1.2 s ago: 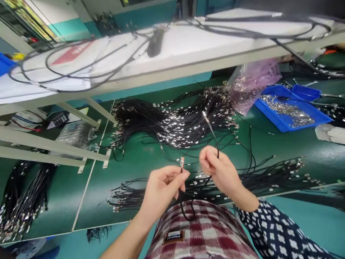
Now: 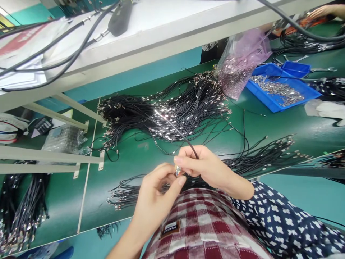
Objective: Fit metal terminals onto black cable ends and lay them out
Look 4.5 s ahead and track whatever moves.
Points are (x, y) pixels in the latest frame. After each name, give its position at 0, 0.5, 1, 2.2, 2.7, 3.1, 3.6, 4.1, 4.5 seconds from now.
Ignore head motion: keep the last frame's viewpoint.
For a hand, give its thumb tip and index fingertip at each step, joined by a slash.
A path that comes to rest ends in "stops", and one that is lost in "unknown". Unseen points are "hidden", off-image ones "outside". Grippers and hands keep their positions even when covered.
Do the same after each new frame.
black cable with metal terminals: (193, 151) (178, 200) (176, 169) (174, 172) (178, 166) (175, 178) (177, 172) (175, 167) (173, 174)
left hand: (186, 178)/(186, 177) (172, 167)/(183, 182) (148, 145)/(158, 145) (165, 149)/(162, 156) (165, 150)/(166, 150) (145, 150)/(144, 150) (123, 154)/(116, 154) (156, 156)/(153, 156) (163, 157)/(166, 154)
right hand: (175, 158)/(187, 171) (182, 152)/(175, 168) (179, 174)/(172, 180) (177, 175)/(172, 182) (179, 168)/(174, 177) (208, 140)/(201, 147) (263, 114)/(253, 115) (178, 167)/(174, 179) (174, 176)/(173, 188)

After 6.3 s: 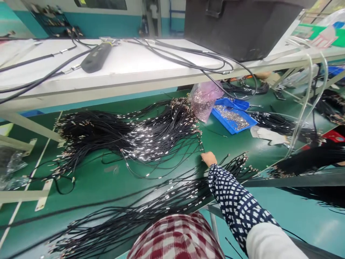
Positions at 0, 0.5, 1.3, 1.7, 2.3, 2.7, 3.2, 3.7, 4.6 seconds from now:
black cable with metal terminals: hidden hidden (124, 203) (125, 213) (112, 222) (116, 219) (115, 211) (116, 215) (111, 203)
black cable with metal terminals: (181, 175) (160, 178) (119, 209) (124, 215) (131, 202) (133, 202) (137, 196) (138, 211) (134, 205)
right hand: (202, 149)/(203, 149) (222, 135)/(220, 135) (132, 218)/(131, 225) (139, 209)/(138, 216) (137, 176)/(145, 194) (137, 179)/(145, 195) (145, 174)/(144, 183) (145, 172)/(145, 185) (136, 206)/(135, 210)

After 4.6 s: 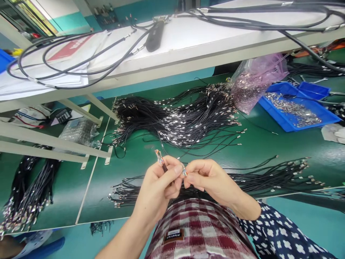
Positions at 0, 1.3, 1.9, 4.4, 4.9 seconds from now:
black cable with metal terminals: (165, 169) (176, 170) (171, 174) (208, 172) hidden
black cable with metal terminals: (184, 176) (199, 186) (195, 186) (208, 176) hidden
black cable with metal terminals: hidden hidden hidden (202, 159) (185, 158)
left hand: (185, 164)/(181, 172) (186, 170)/(189, 168) (189, 175)/(182, 177) (145, 167)/(144, 167) (180, 152)/(181, 153)
right hand: (185, 178)/(183, 181) (195, 156)/(189, 159) (196, 155)/(190, 159) unknown

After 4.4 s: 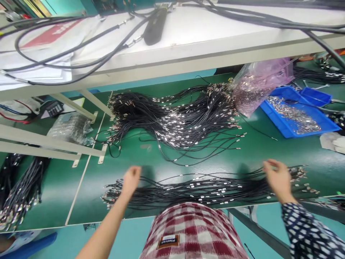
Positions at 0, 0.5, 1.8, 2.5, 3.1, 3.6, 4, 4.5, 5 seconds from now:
black cable with metal terminals: (199, 163) (182, 161) (166, 173) (188, 176) (177, 196) (170, 217) (204, 163) (169, 228) (177, 187)
left hand: (140, 169)/(139, 169) (177, 155)/(179, 156) (172, 175)/(175, 182) (176, 192)/(180, 166) (172, 175)/(170, 178) (179, 188)/(176, 193) (171, 198)/(182, 180) (161, 180)/(157, 166) (162, 163)/(160, 173)

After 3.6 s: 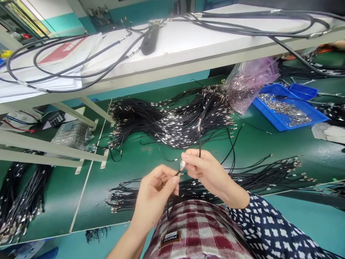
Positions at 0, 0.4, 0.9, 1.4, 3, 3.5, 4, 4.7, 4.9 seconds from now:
black cable with metal terminals: (172, 205) (201, 155) (172, 213) (178, 178) (167, 177) hidden hidden hidden hidden
black cable with metal terminals: (233, 155) (233, 155) (233, 155) (233, 155) (233, 155) (228, 159) (207, 161) (179, 189) (181, 190)
left hand: (179, 176)/(177, 182) (173, 186)/(181, 166) (162, 168)/(158, 156) (162, 153)/(161, 163) unknown
right hand: (182, 154)/(192, 168) (181, 157)/(190, 171) (189, 155)/(182, 171) (174, 180)/(164, 183) (192, 178)/(191, 173) (218, 170)/(216, 169) (193, 184)/(195, 184) (197, 138)/(194, 145) (188, 139)/(192, 150)

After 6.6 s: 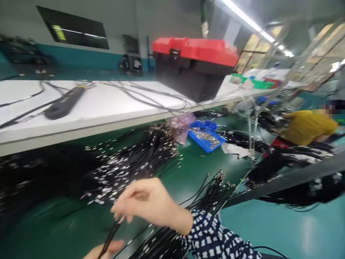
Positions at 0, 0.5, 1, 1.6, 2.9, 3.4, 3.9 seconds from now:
black cable with metal terminals: (111, 236) (112, 252) outside outside (154, 219) (175, 213) hidden
right hand: (114, 218)/(117, 211) (102, 232)/(119, 225) (113, 237)/(133, 243) (102, 246)/(122, 258) (176, 169)/(173, 174) (219, 172)/(220, 172) (149, 193)/(149, 194)

